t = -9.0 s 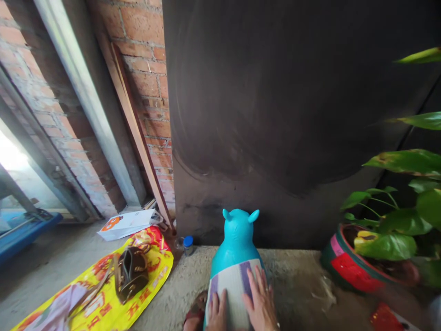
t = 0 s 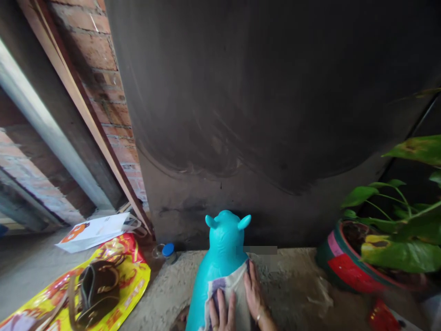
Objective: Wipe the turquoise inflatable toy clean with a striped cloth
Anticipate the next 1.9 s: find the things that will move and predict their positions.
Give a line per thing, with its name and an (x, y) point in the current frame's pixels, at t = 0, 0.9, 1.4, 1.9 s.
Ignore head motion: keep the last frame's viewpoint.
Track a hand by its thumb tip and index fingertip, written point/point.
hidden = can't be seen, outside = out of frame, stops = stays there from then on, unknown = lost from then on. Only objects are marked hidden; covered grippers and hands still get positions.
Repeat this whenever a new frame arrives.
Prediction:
white and purple striped cloth: (231, 296) (227, 326) (223, 299) outside
right hand: (248, 281)/(247, 269) outside/(249, 315) (230, 278)/(241, 263) outside/(245, 326)

